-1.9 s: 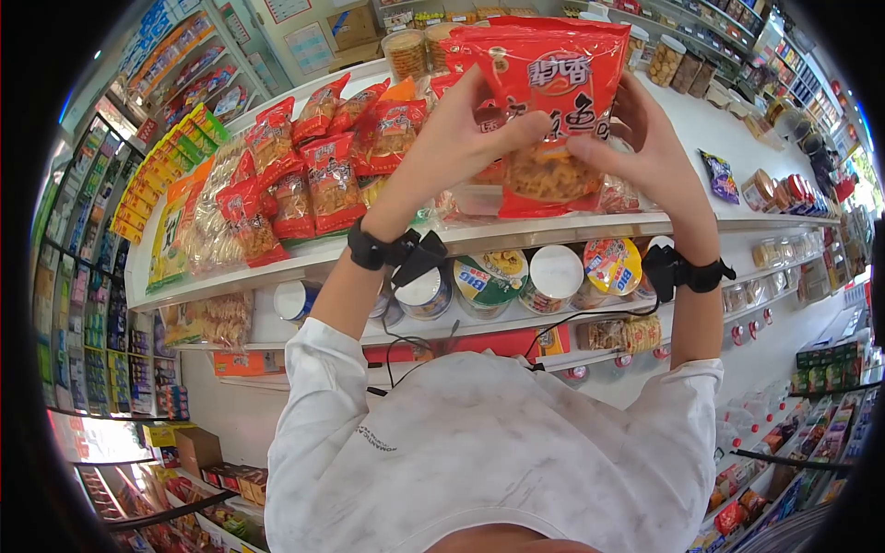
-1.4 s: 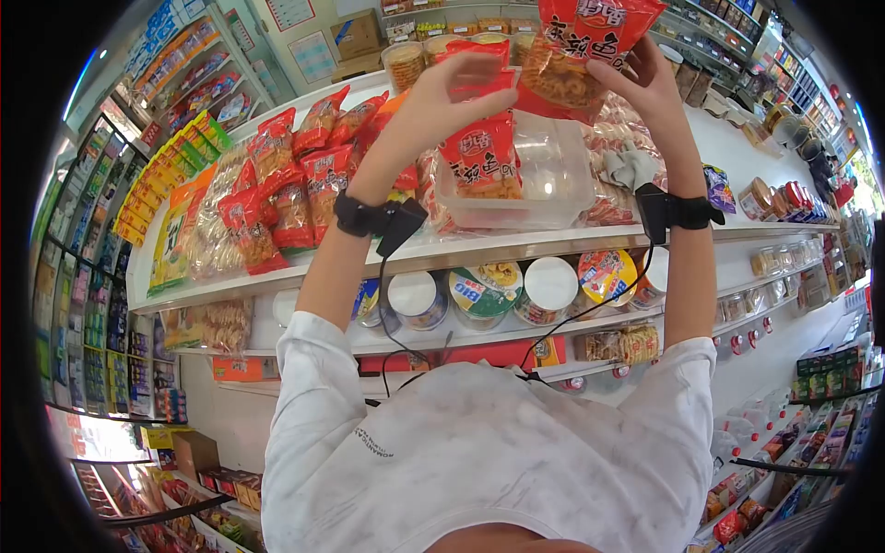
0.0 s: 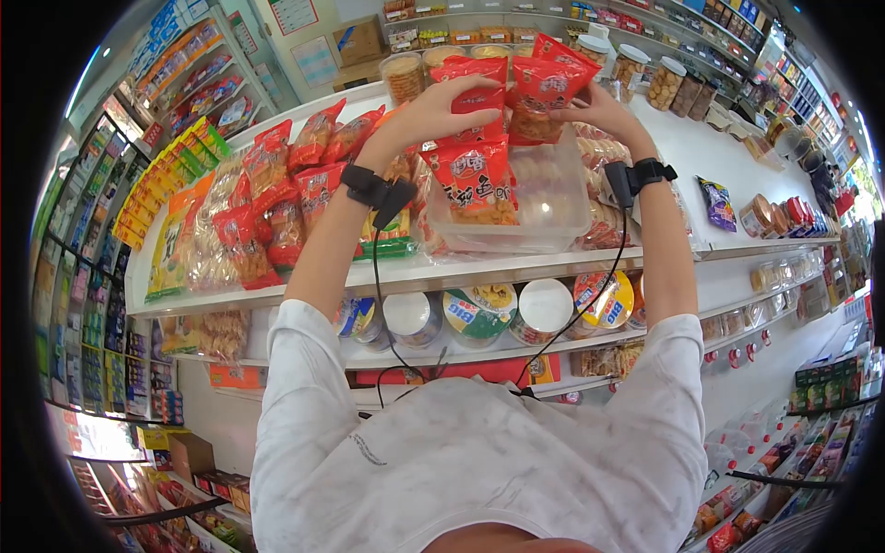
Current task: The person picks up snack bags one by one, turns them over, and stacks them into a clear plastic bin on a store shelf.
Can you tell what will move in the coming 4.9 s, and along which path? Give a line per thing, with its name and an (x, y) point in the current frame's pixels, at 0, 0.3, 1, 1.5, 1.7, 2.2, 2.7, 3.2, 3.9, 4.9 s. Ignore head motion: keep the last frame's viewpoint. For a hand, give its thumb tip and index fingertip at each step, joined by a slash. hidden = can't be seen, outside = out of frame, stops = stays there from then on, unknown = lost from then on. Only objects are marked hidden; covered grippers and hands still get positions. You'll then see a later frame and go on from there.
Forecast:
red snack bag: (541, 100) (537, 94) (534, 101) (529, 112) (531, 112) (533, 114) (533, 114) (536, 108) (530, 125) (530, 109)
red snack bag: (567, 66) (564, 59) (562, 63) (562, 60) (566, 60) (562, 59) (525, 71) stops
left hand: (495, 118)/(498, 85) (490, 133)/(494, 98) (501, 142)/(499, 99) (500, 140)/(498, 99) (498, 142)/(497, 99) (503, 142)/(502, 99) (488, 124)/(486, 90) (520, 251)/(545, 216) (496, 253)/(530, 229) (324, 220)/(309, 211)
right hand: (556, 115)/(560, 77) (550, 106)/(560, 66) (549, 103)/(576, 54) (546, 107)/(542, 74) (546, 103)/(544, 74) (565, 65)/(567, 45) (550, 51)/(557, 35) (548, 112)/(548, 72) (532, 106)/(543, 70) (436, 354)/(423, 331)

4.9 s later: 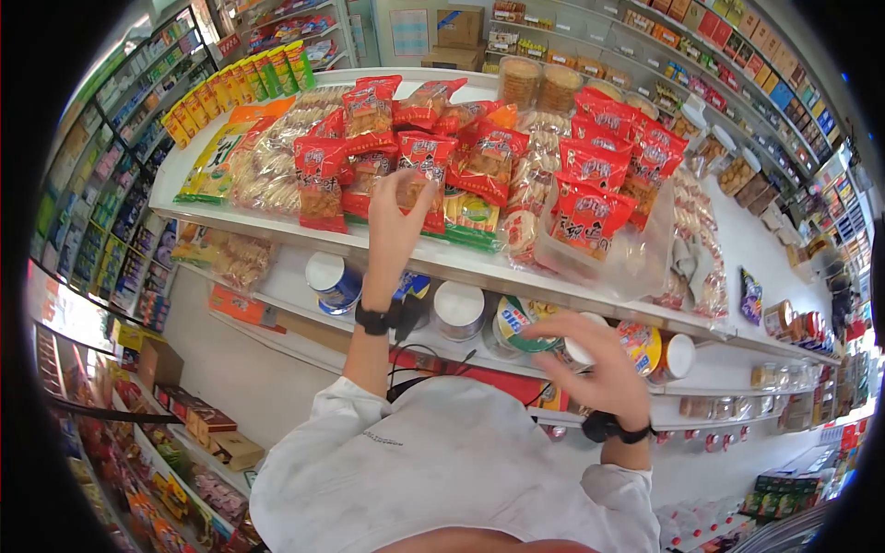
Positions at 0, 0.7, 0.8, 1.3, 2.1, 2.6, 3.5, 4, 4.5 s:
red snack bag: (422, 177) (441, 199) (440, 204) (453, 282) (516, 282) (544, 316) (711, 204) (643, 186) (649, 219)
red snack bag: (321, 182) (321, 182) (321, 182) (321, 179) (449, 219) (538, 243) (686, 204) (652, 147) hidden
left hand: (433, 188)/(417, 173) (439, 209)/(411, 184) (432, 206)/(411, 181) (314, 177)/(295, 176) (455, 294)/(446, 226) (533, 361)/(527, 277) (608, 252)/(614, 207) (587, 266)/(588, 251) (587, 266)/(580, 252)
right hand: (542, 357)/(535, 332) (444, 229)/(467, 200) (445, 235)/(474, 198) (457, 301)/(469, 258) (503, 320)/(537, 248) (521, 372)/(566, 281) (692, 212)/(715, 193) (626, 209)/(658, 175) (644, 228)/(662, 199)

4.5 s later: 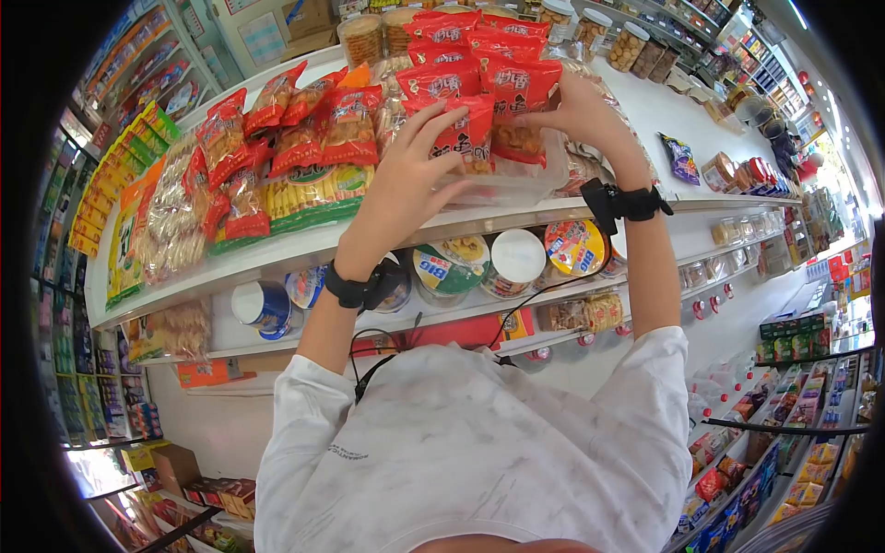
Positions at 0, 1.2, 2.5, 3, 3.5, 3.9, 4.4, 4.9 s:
right hand: (518, 122)/(529, 86) (531, 64)/(564, 34) (523, 108)/(517, 58) (529, 101)/(540, 53) (549, 93)/(559, 72) (550, 79)/(556, 66) (514, 116)/(512, 104) (524, 428)/(521, 424)

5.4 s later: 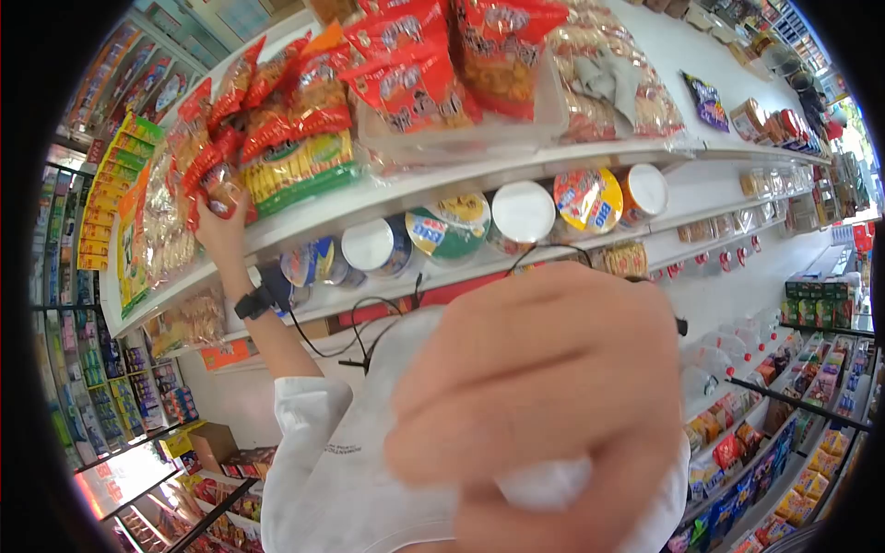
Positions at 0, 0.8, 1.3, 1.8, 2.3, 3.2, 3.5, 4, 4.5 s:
red snack bag: (221, 187) (213, 149) (490, 124) (565, 50) (480, 42) (510, 64) (519, 70) (520, 66) (501, 54)
left hand: (243, 192)/(198, 194) (234, 193)/(190, 173) (457, 200)/(379, 84) (483, 142)/(454, 67) (479, 154)/(472, 95) (488, 174)/(498, 117) (491, 170)/(498, 116) (489, 168)/(500, 127) (489, 173)/(495, 130)
right hand: (445, 478)/(439, 481) (346, 259)/(338, 199) (469, 171)/(489, 101) (549, 92)/(583, 58) (500, 90)/(527, 57) (571, 39)/outside (563, 78)/(595, 41) (549, 56)/(575, 29) (488, 113)/(494, 65)

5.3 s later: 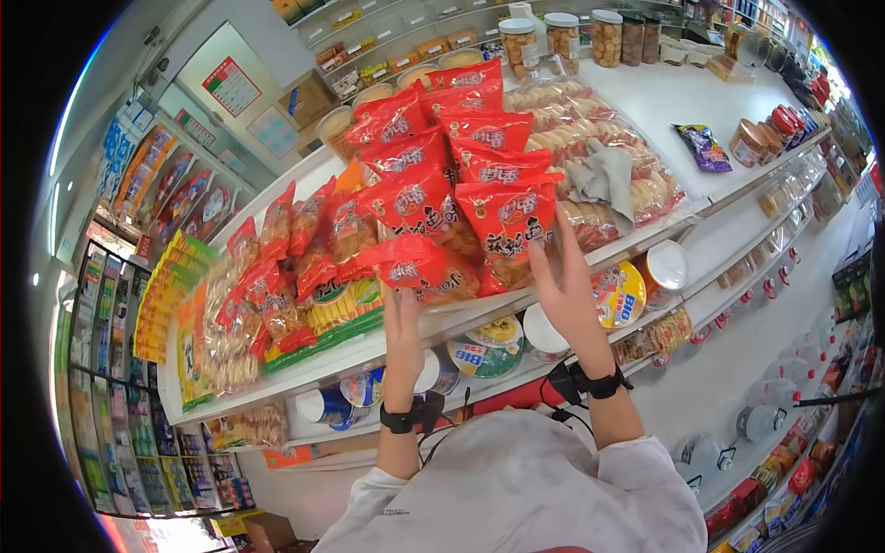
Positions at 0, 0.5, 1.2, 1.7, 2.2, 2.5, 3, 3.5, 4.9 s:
red snack bag: (354, 232) (354, 232) (355, 235) (328, 242) (406, 306) (454, 328) (612, 285) (361, 154) (356, 219)
red snack bag: (279, 304) (279, 304) (279, 304) (279, 304) (279, 304) (275, 304) (245, 334) (333, 281) (326, 303)
left hand: (409, 290)/(397, 267) (407, 293)/(398, 270) (354, 281)/(337, 250) (335, 301)/(304, 272) (298, 367)/(271, 350) (283, 324)/(258, 326) (274, 336)/(238, 337) (356, 294)/(326, 278) (359, 322)/(332, 310)
right hand: (533, 247)/(551, 206) (531, 245)/(544, 204) (534, 293)/(537, 256) (432, 376)/(417, 353) (406, 382)/(405, 322) (440, 395)/(437, 333) (553, 330)/(588, 278) (389, 205)/(391, 154) (389, 219)/(372, 150)

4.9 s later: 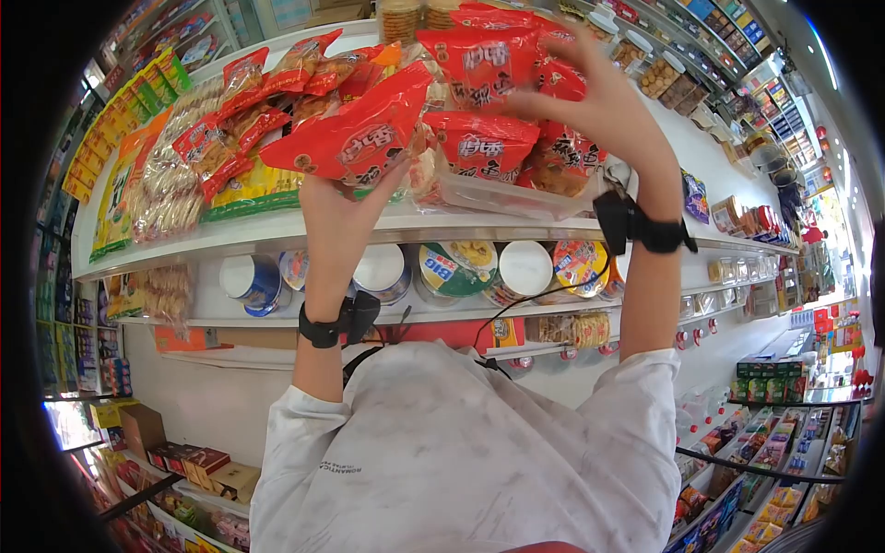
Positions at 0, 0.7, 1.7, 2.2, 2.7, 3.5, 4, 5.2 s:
red snack bag: (481, 69) (478, 39) (511, 68) (520, 79) (543, 79) (556, 65) (562, 84) (572, 97)
red snack bag: (359, 141) (362, 130) (450, 140) (494, 168) (506, 179) (462, 168) (473, 176) (469, 165)
left hand: (404, 169)/(377, 145) (407, 170)/(376, 140) (461, 208)/(454, 130) (486, 226)/(494, 133) (493, 234)/(504, 154) (472, 228)/(466, 155) (470, 239)/(475, 160) (473, 227)/(466, 155)
right hand: (522, 87)/(544, 30) (541, 94)/(536, 73) (532, 82)/(546, 52) (528, 102)/(539, 59) (539, 88)/(575, 68) (547, 53)/(596, 19) (539, 102)/(565, 79) (543, 125)/(547, 86)

